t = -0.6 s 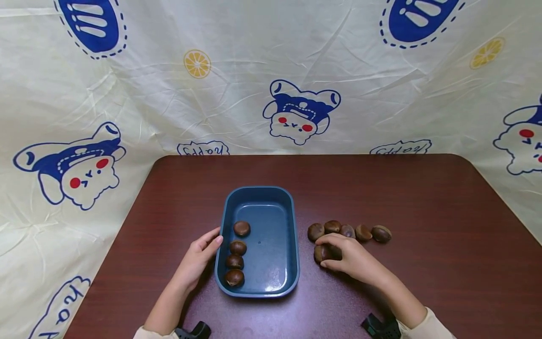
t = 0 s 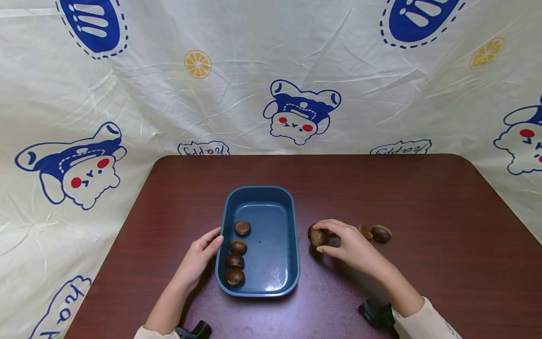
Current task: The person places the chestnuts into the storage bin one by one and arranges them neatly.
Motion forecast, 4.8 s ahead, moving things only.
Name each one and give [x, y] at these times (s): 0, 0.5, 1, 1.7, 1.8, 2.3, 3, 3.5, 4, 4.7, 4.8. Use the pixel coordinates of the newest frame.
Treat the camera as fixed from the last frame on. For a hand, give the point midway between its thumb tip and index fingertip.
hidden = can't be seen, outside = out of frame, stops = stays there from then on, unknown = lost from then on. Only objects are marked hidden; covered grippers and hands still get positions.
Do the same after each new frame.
brown chestnut: [318, 237] [306, 219] [281, 204] [247, 204] [246, 206] [242, 213] [243, 215] stops
right hand: [323, 237] [310, 219] [286, 205] [254, 204] [252, 205] [248, 210] [250, 214] [249, 214] [249, 210] [256, 199] [261, 198]

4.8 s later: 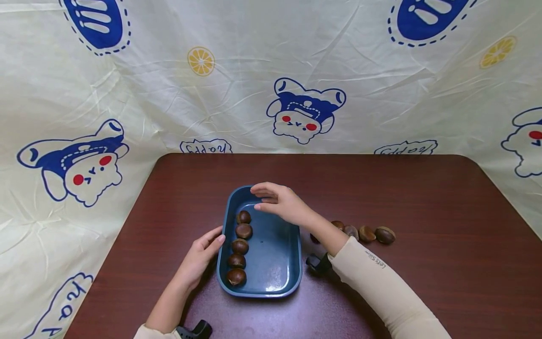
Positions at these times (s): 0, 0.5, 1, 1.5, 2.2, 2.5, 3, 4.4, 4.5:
brown chestnut: [385, 235] [385, 235] [385, 235] [385, 235] [385, 235] [385, 235] [385, 232] [311, 226] [304, 228]
right hand: [264, 197] [295, 198] [328, 210] [365, 216] [393, 228] [391, 231] [389, 229] [316, 225] [310, 228]

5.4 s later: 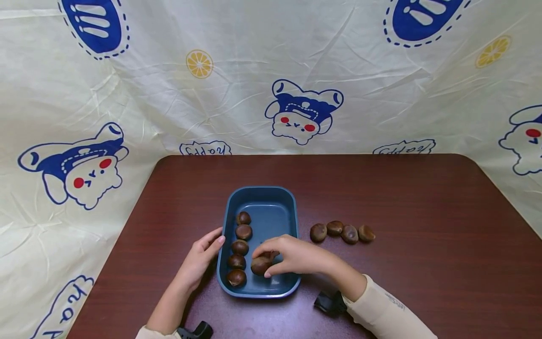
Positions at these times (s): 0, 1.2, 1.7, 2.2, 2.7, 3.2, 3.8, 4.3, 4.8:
brown chestnut: [262, 266] [264, 283] stops
right hand: [268, 265] [269, 281] [265, 264] [277, 240] [318, 223] [357, 211] [365, 223] [367, 231] [368, 222]

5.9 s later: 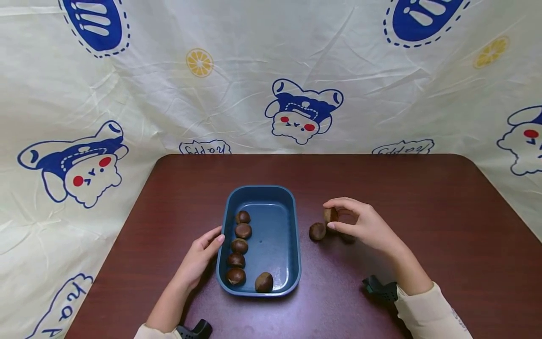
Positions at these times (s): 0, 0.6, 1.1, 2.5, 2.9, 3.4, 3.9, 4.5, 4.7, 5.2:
brown chestnut: [331, 216] [278, 230] [262, 251] [260, 258] stops
right hand: [334, 215] [282, 232] [266, 253] [261, 254] [259, 245] [270, 230] [305, 217] [341, 216] [347, 217] [351, 228]

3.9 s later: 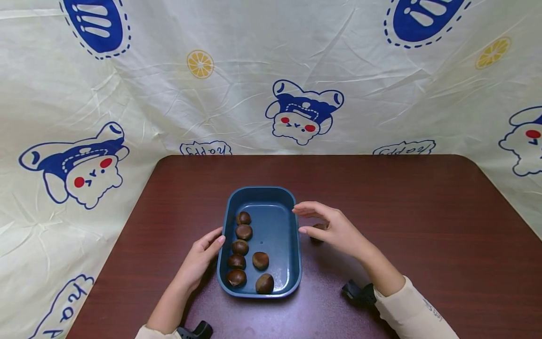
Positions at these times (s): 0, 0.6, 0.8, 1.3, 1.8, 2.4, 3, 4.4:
brown chestnut: [350, 235] [350, 235] [350, 235] [349, 233] [350, 235] [351, 233] [352, 221] [292, 216]
right hand: [306, 218] [342, 217] [348, 218] [352, 229] [354, 234] [355, 231] [357, 220] [298, 216]

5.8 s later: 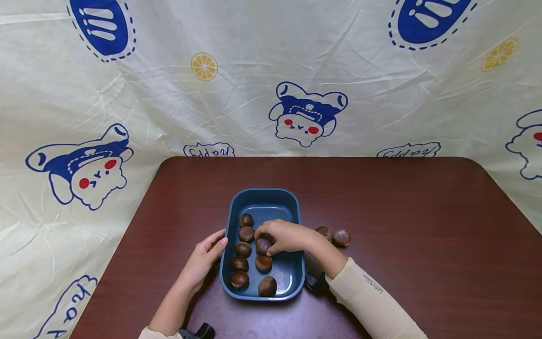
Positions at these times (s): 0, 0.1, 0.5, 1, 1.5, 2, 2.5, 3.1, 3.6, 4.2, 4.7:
brown chestnut: [341, 238] [341, 238] [341, 238] [341, 238] [341, 238] [341, 238] [341, 238] [341, 238] [343, 238] [343, 230] [336, 216]
right hand: [270, 244] [270, 245] [269, 243] [269, 233] [282, 221] [312, 216] [337, 217] [347, 229] [348, 235] [349, 226] [343, 213]

